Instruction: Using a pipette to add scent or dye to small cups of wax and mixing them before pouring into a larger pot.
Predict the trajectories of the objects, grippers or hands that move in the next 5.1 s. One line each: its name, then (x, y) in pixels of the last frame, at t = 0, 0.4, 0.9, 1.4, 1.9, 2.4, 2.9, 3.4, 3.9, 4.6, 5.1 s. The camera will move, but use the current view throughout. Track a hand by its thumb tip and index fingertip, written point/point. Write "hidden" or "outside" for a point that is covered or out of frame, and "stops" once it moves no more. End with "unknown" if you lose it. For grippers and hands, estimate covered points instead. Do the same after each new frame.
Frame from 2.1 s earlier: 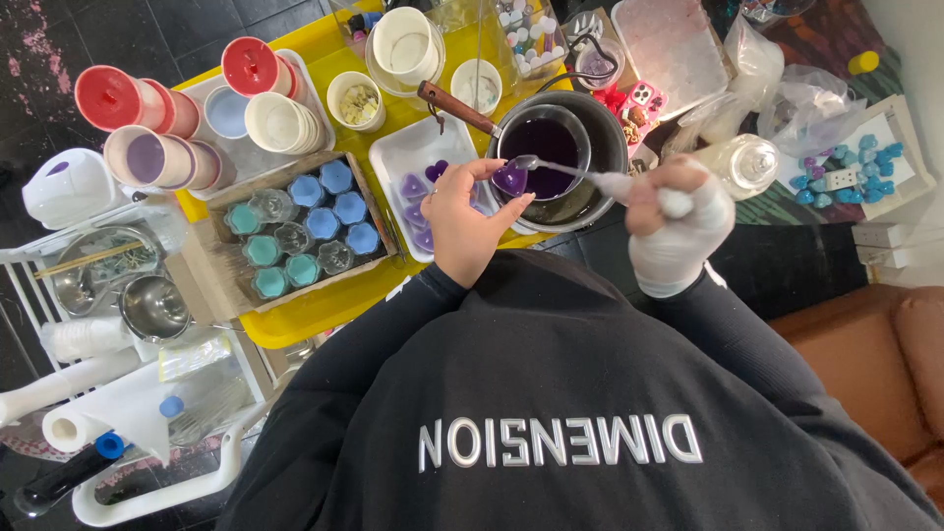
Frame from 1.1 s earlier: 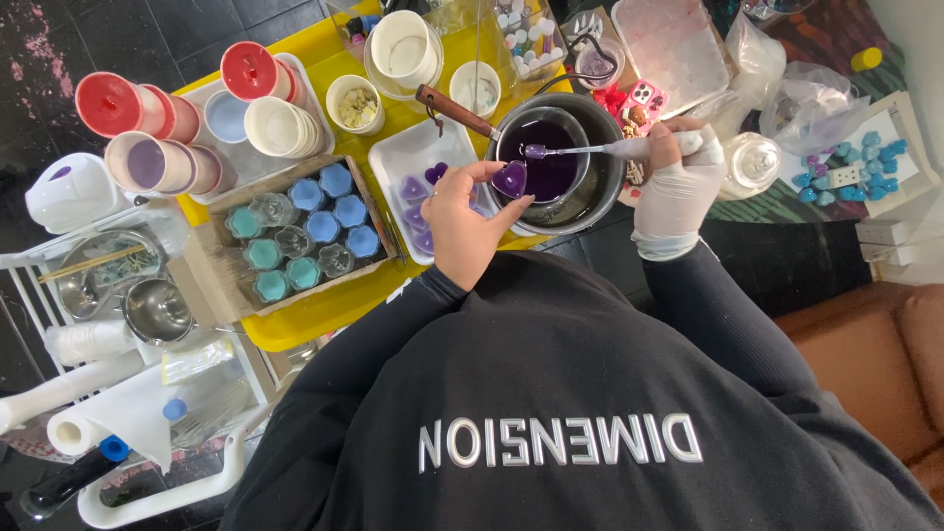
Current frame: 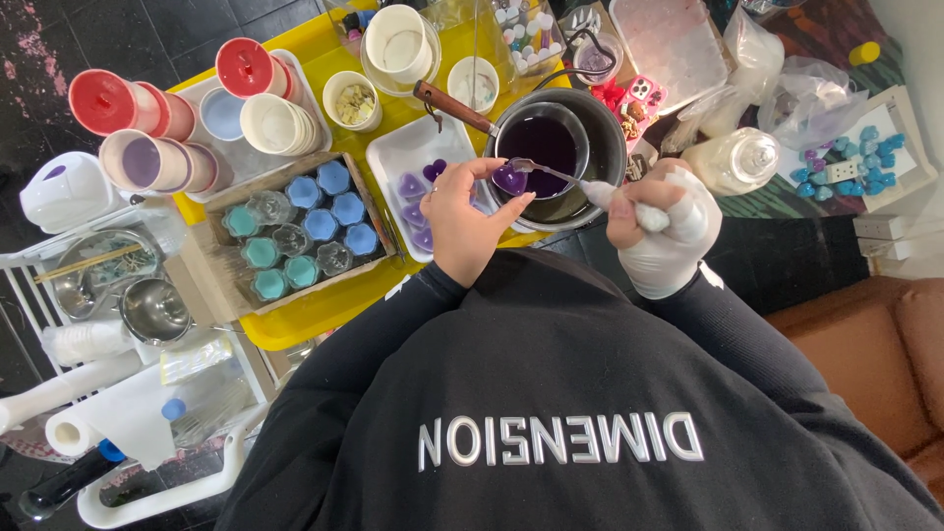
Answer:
small metal spoon with white wrapped handle: (593, 190) (616, 151) (605, 145) (610, 159) (597, 188) (628, 149) (601, 153) (617, 156) (602, 176) (622, 156) (598, 153)
right hand: (612, 191)/(629, 200) (651, 143)/(656, 141) (649, 126)/(650, 127) (662, 140)/(658, 149) (628, 188)/(642, 195) (667, 138)/(674, 138) (640, 133)/(643, 133) (670, 138)/(671, 137) (646, 167)/(649, 171) (662, 150)/(668, 151) (635, 137)/(640, 137)

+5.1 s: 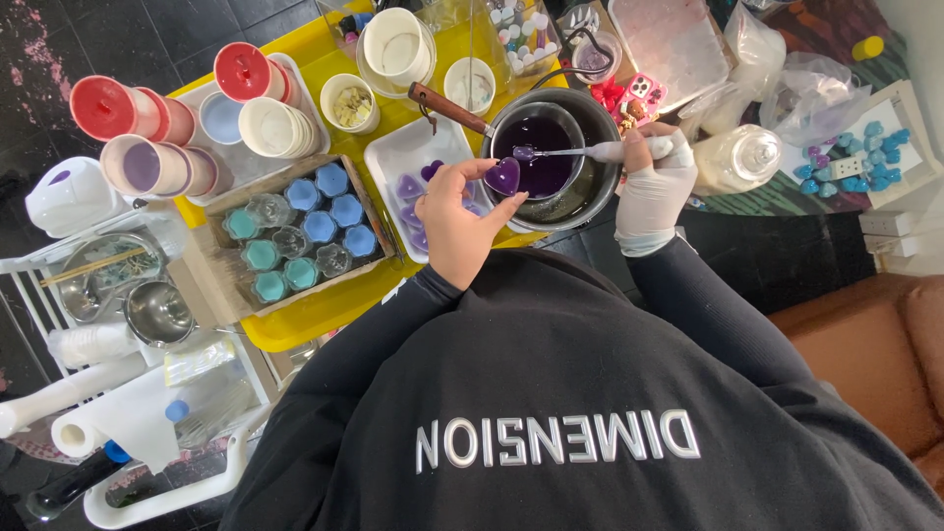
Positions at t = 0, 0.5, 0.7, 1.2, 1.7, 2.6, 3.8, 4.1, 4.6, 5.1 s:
small metal spoon with white wrapped handle: (596, 150) (617, 144) (613, 156) (596, 184) (628, 150) (614, 148) (623, 149) (593, 154) (607, 145) (602, 172)
right hand: (632, 135)/(637, 134) (671, 127)/(673, 129) (666, 136)/(670, 131) (630, 184)/(639, 194) (669, 141)/(677, 139) (669, 131)/(671, 127) (663, 140)/(670, 136) (616, 143)/(624, 141) (658, 126)/(659, 127) (649, 156)/(652, 158)

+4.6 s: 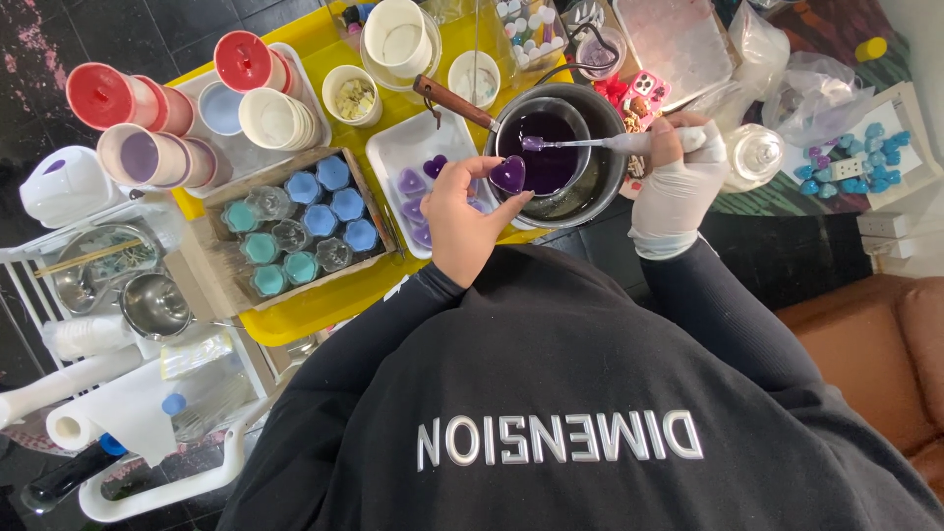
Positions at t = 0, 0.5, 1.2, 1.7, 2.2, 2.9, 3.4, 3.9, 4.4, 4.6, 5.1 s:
small metal spoon with white wrapped handle: (614, 142) (609, 168) (605, 181) (616, 148) (602, 145) (607, 169) (592, 193) (599, 151) (614, 144) (615, 153) (594, 189)
right hand: (666, 123)/(667, 124) (657, 153)/(659, 155) (637, 187)/(649, 188) (648, 139)/(654, 137) (644, 126)/(646, 127) (656, 153)/(655, 154) (624, 196)/(635, 202) (625, 140)/(633, 137) (668, 126)/(668, 122) (670, 137)/(670, 135) (627, 190)/(641, 200)

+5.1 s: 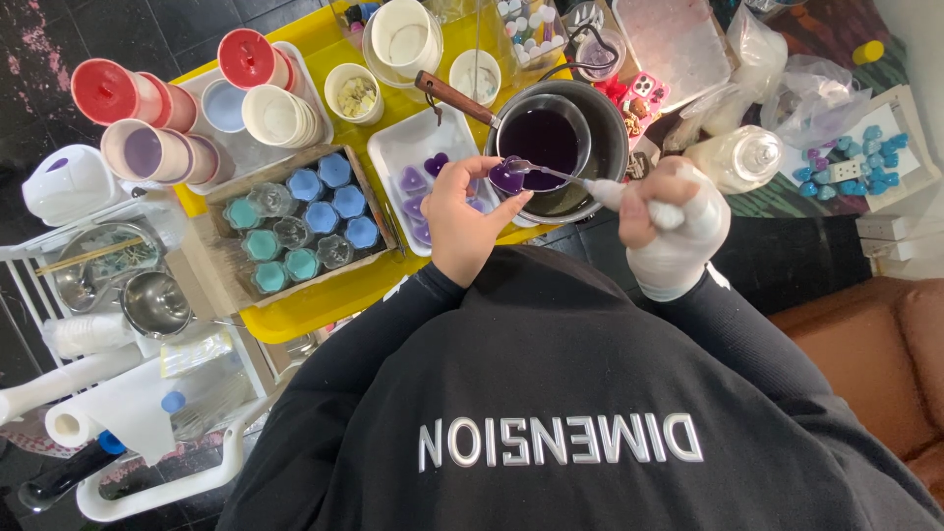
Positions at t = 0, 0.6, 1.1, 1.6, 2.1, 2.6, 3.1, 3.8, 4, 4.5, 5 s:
small metal spoon with white wrapped handle: (594, 187) (616, 144) (607, 144) (614, 158) (594, 187) (608, 171) (626, 143) (575, 160) (577, 161) (588, 143) (588, 143)
purple heart-shaped mold: (507, 176) (509, 176) (508, 175) (509, 177) (509, 176) (508, 178) (501, 177) (461, 187) (452, 190) (438, 198) (425, 209)
left hand: (524, 198)/(496, 167) (526, 198)/(496, 167) (524, 198)/(495, 168) (526, 199)/(496, 167) (525, 200)/(497, 167) (525, 200)/(496, 167) (521, 200)/(490, 167) (479, 208)/(446, 178) (469, 212)/(436, 181) (456, 221)/(424, 190) (445, 230)/(415, 200)
right hand: (627, 188)/(641, 198) (653, 134)/(657, 132) (655, 126)/(655, 125) (667, 139)/(666, 138) (616, 185)/(636, 199) (653, 161)/(655, 158) (679, 132)/(680, 126) (591, 189)/(602, 173) (597, 190)/(612, 170) (625, 191)/(664, 178) (417, 244)/(419, 192)

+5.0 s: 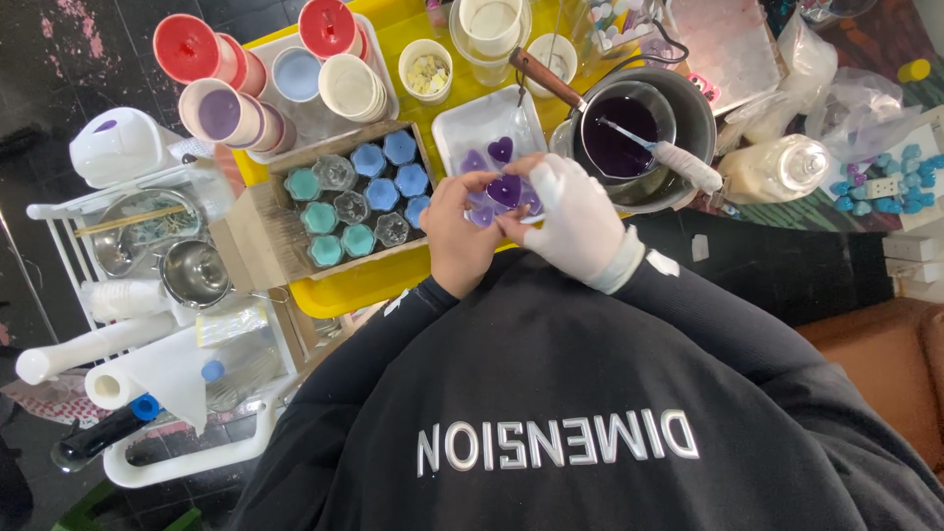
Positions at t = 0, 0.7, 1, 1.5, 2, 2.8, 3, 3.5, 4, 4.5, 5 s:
purple heart-shaped mold: (504, 190) (494, 181) (496, 152) (467, 122) (461, 126) (455, 117) stops
paper cup with light blue wax: (298, 75) (298, 75) (298, 75) (298, 75) (298, 75) (298, 75) (298, 75) (303, 58) (308, 41) (437, 127) (585, 168)
left hand: (521, 213)/(494, 181) (502, 205)/(477, 167) (489, 210)/(444, 171) (436, 219)/(415, 200) (431, 222)/(412, 202) (354, 137)/(323, 104) (315, 83)/(300, 54) (316, 63)/(296, 33) (311, 67)/(277, 11) (467, 155)/(412, 61) (590, 232)/(573, 85)
right hand: (502, 223)/(512, 170) (485, 198)/(492, 153) (488, 167)/(497, 132) (461, 132)/(470, 107) (457, 137)/(466, 115) (460, 162)/(470, 136) (466, 174)/(475, 148) (477, 177)/(479, 156) (482, 177)/(482, 156) (502, 195)/(508, 127) (551, 216)/(580, 129)

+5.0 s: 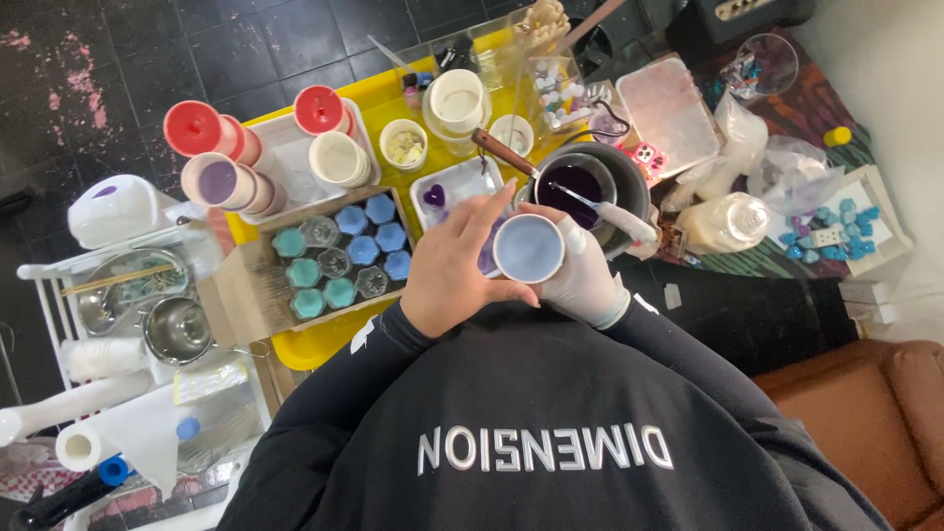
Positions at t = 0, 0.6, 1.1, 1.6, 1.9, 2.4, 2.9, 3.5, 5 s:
paper cup with light blue wax: (528, 248) (522, 270) (522, 275) (520, 280) (517, 278) (507, 269) (506, 268) (516, 272) (504, 266)
left hand: (537, 306)/(507, 184) (536, 289)/(517, 203) (547, 305)/(526, 226) (534, 283)/(535, 232) (538, 288)/(536, 232) (519, 309)/(505, 209) (527, 286)/(494, 190) (531, 291)/(527, 227) (531, 284)/(480, 182)
right hand: (505, 288)/(523, 211) (502, 309)/(505, 237) (502, 313)/(507, 246) (502, 321)/(503, 253) (500, 319)/(501, 252) (504, 317)/(488, 225) (492, 316)/(487, 232) (498, 317)/(492, 243) (497, 324)/(487, 221)

